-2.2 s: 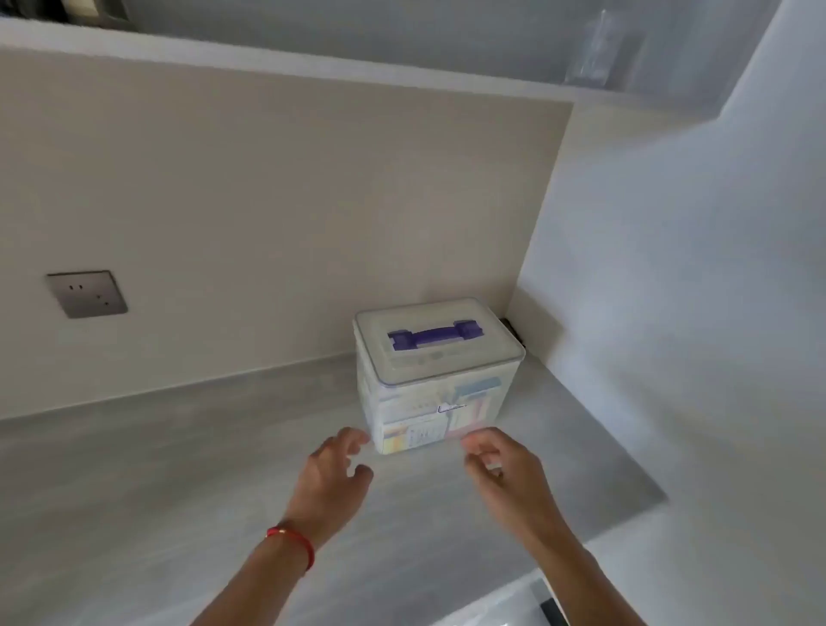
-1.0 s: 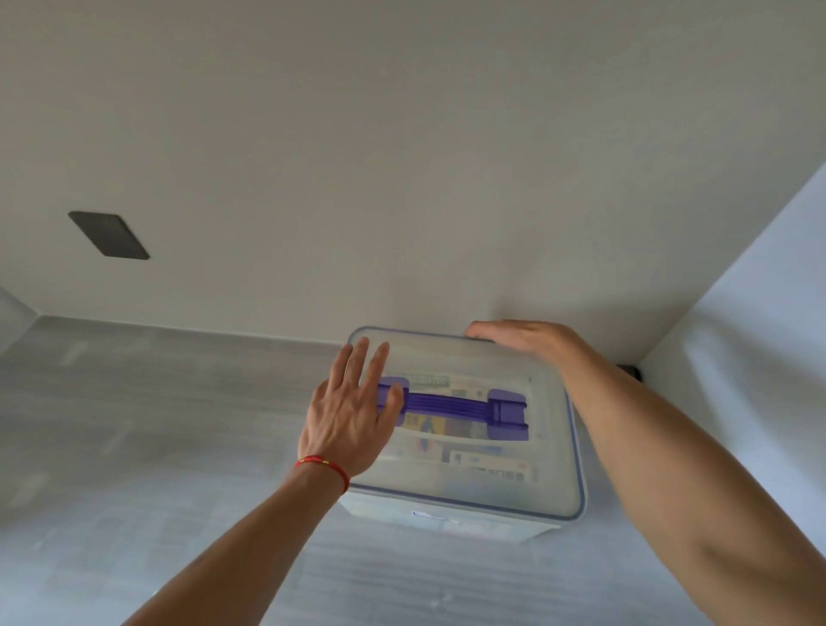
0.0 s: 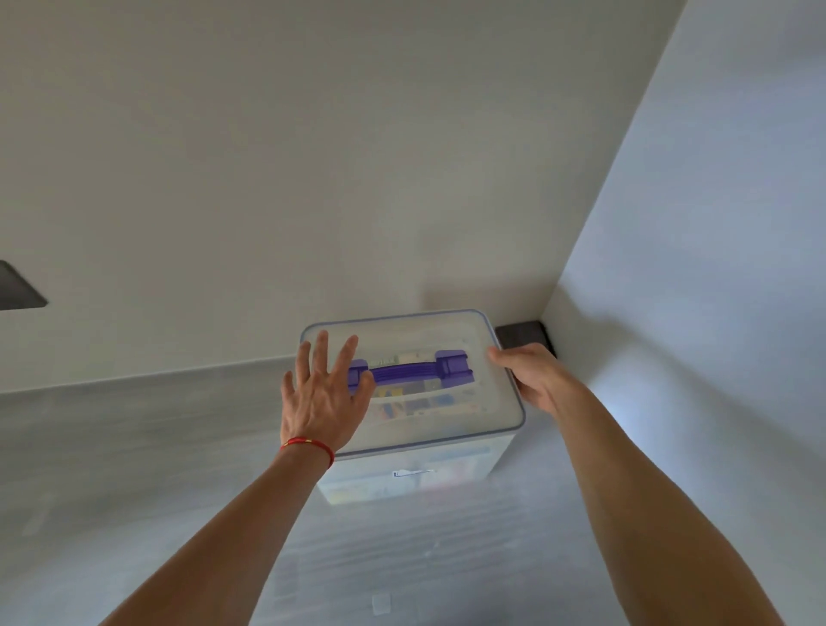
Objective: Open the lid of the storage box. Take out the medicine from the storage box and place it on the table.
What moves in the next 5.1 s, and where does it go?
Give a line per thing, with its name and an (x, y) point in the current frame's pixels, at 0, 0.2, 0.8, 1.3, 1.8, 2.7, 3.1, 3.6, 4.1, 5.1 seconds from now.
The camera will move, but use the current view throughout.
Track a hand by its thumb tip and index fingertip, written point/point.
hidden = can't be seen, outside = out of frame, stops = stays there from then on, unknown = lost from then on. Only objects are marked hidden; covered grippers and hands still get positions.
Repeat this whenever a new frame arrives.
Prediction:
clear lid with purple handle: (410, 377) (410, 377) (405, 378) (403, 376) (406, 378) (406, 379) (405, 376) (421, 342) (586, 458) (588, 518)
left hand: (366, 374)/(351, 338) (363, 373)/(349, 338) (314, 393)/(303, 393) (317, 382)/(294, 385) (390, 489)/(401, 423) (372, 471)/(394, 403) (324, 405)/(293, 372) (311, 356)/(271, 313) (543, 365)/(544, 317) (577, 527)/(593, 505)
right hand: (484, 358)/(485, 368) (487, 351)/(499, 360) (416, 384)/(423, 350) (415, 384)/(423, 354) (442, 460)/(428, 399) (462, 458)/(430, 404) (492, 390)/(502, 361) (517, 370)/(539, 330) (648, 568)/(631, 551) (634, 625)/outside

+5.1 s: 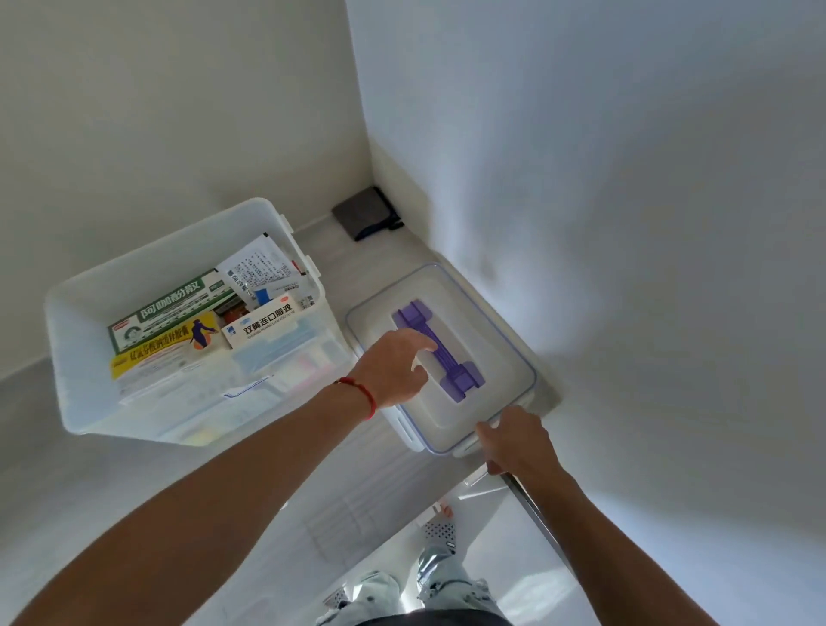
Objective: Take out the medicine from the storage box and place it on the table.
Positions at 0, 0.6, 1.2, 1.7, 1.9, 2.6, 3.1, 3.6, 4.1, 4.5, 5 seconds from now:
clear lid with purple handle: (439, 354) (381, 384) stops
blue and white medicine box with leaf picture: (262, 320) (262, 320) (262, 327) (169, 326) (163, 442) (199, 485) (182, 499) (182, 499) (203, 487) (166, 494) (166, 494)
yellow and white medicine box with human figure: (168, 352) (168, 352) (168, 352) (168, 352) (168, 352) (168, 352) (163, 361) (189, 447) (282, 443) (252, 452) (252, 452)
left hand: (418, 367)/(432, 342) (118, 372)/(136, 355) (110, 377)/(146, 376) (137, 375)/(97, 330) (132, 466)/(116, 425) (156, 499)/(156, 479) (69, 407)/(93, 378) (175, 514)/(168, 471) (207, 539)/(200, 473) (62, 439)/(82, 406) (84, 362)/(77, 333)
right hand: (481, 421)/(495, 432) (245, 309)/(235, 300) (254, 345)/(246, 321) (140, 331)/(119, 294) (136, 407)/(130, 388) (211, 332)/(200, 336) (196, 375)/(171, 334) (210, 474)/(176, 404) (314, 445)/(284, 415) (151, 361)/(141, 359) (204, 313)/(182, 294)

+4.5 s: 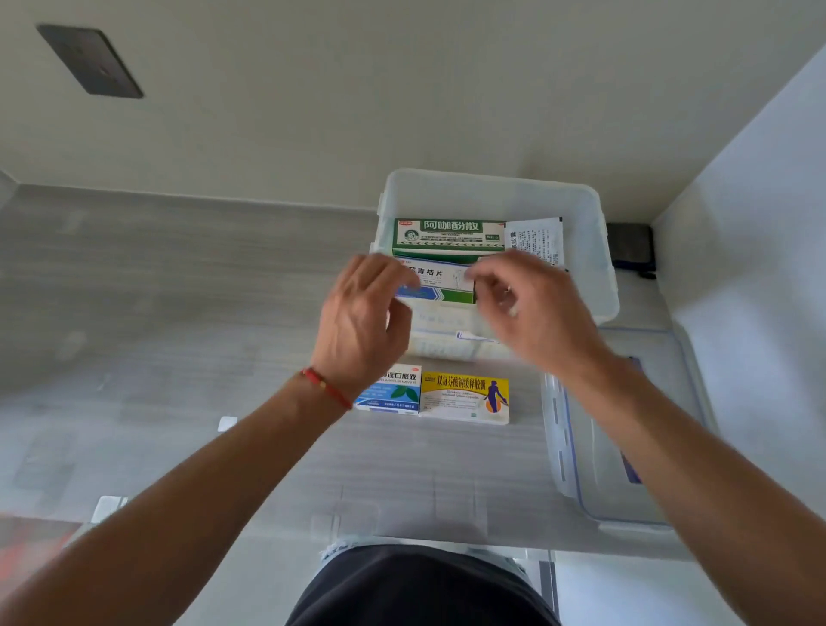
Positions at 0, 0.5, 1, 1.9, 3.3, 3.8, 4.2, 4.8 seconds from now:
long green and white medicine box: (449, 235) (439, 234) (452, 199) (475, 393) (483, 387) stops
white tablet box with blue and green stripe: (436, 281) (436, 281) (436, 281) (436, 281) (460, 250) (426, 413) (386, 452) (401, 453)
bunch of white medicine sachets: (534, 241) (534, 241) (534, 241) (534, 241) (534, 241) (534, 241) (534, 241) (525, 256)
left hand: (383, 297)/(408, 282) (403, 243)/(405, 216) (419, 242)/(399, 196) (384, 412)/(400, 375) (399, 251)/(422, 232) (372, 398)/(378, 375) (342, 443)/(348, 420) (464, 275)/(454, 256)
right hand: (481, 283)/(469, 274) (468, 252)/(459, 226) (475, 228)/(477, 179) (495, 419)/(494, 371) (481, 291)/(465, 228) (453, 449)/(434, 380) (463, 394)/(451, 372) (551, 285)/(490, 270)

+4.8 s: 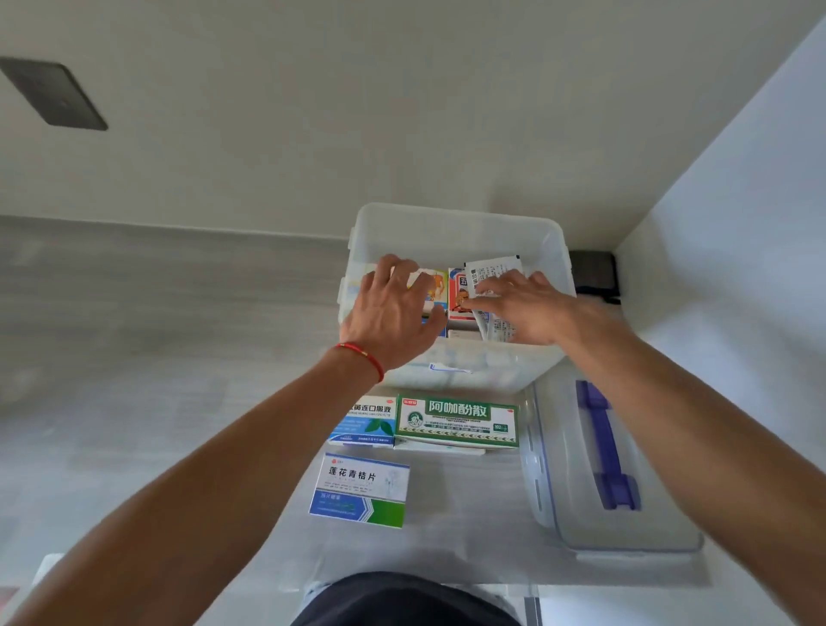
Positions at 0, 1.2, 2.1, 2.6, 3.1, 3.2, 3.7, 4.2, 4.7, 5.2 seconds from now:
bunch of white medicine sachets: (494, 287) (388, 419) (362, 474) (362, 474) (362, 474) (362, 474) (370, 473) (378, 473) (360, 481) (360, 481)
bunch of white sachets with blue edges: hidden (493, 292) (491, 285) (481, 287) (489, 256) (494, 250) (425, 443) (459, 497) (448, 502) (448, 502)
left hand: (435, 308)/(426, 288) (382, 432)/(378, 408) (401, 289)/(416, 280) (410, 290)/(407, 274) (411, 288)/(414, 276) (414, 283)/(427, 275) (417, 454)/(434, 422) (392, 458)/(404, 444) (380, 369)/(396, 362) (387, 299)/(406, 293)
right hand: (521, 314)/(462, 299) (387, 428)/(398, 402) (512, 301)/(495, 262) (498, 313)/(485, 282) (509, 279)/(499, 254) (515, 271)/(500, 239) (454, 483)/(424, 423) (468, 497)/(473, 480) (478, 464)/(481, 457) (455, 328)/(448, 315)

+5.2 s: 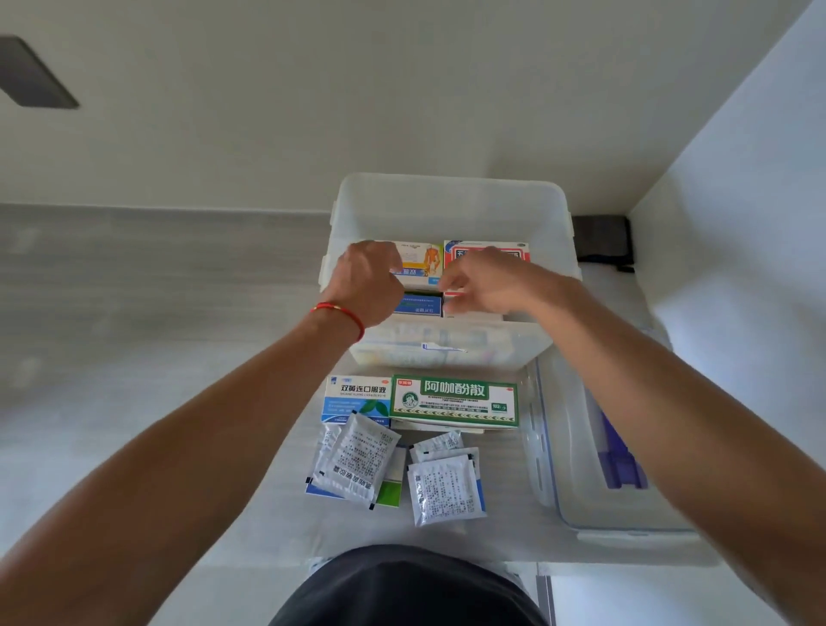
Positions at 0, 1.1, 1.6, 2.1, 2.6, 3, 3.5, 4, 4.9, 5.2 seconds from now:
white tablet box with blue and green stripe: (416, 305) (421, 365) (397, 409) (452, 399) stops
red and white medicine box with cartoon bear: (487, 254) (487, 254) (487, 254) (487, 254) (483, 269) (481, 269) (494, 221) (457, 310) (276, 419) (284, 430)
left hand: (373, 279)/(394, 271) (365, 347)/(357, 318) (358, 398)/(354, 380) (397, 391)/(408, 371) (368, 264)/(393, 252) (356, 265)/(381, 256) (359, 267)/(383, 258) (403, 318)/(399, 297) (276, 461)/(264, 455) (281, 391)/(264, 338)
right hand: (448, 306)/(442, 292) (466, 340)/(459, 316) (441, 410)/(441, 389) (497, 404)/(499, 380) (496, 266)/(490, 246) (483, 304)/(474, 243) (494, 268)/(491, 182) (468, 381)/(450, 247) (394, 384)/(377, 366) (477, 305)/(462, 297)

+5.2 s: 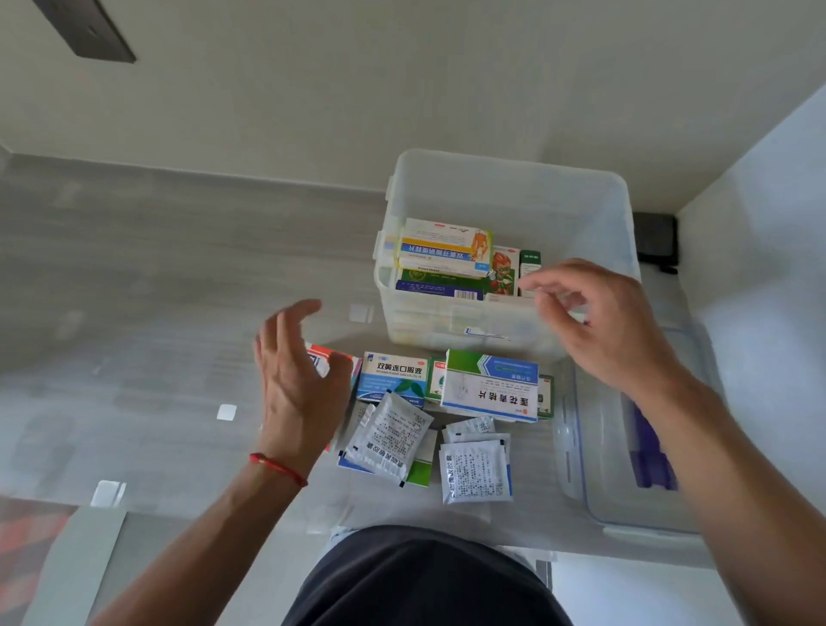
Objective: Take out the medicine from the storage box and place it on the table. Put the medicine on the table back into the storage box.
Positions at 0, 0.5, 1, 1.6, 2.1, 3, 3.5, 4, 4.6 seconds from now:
small white carton with green top and calligraphy: (530, 267) (530, 267) (542, 275) (551, 227) (486, 284) outside outside outside outside
left hand: (332, 362)/(319, 309) (467, 251)/(462, 228) (455, 251)/(452, 233) (492, 231)/(490, 215) (452, 296)/(447, 260) outside outside outside (146, 428)/(161, 387)
right hand: (538, 292)/(522, 283) (560, 252)/(555, 247) (535, 281)/(539, 274) (561, 246)/(545, 217) (507, 296)/(483, 271) outside/(10, 444) outside outside (206, 419)/(195, 412)

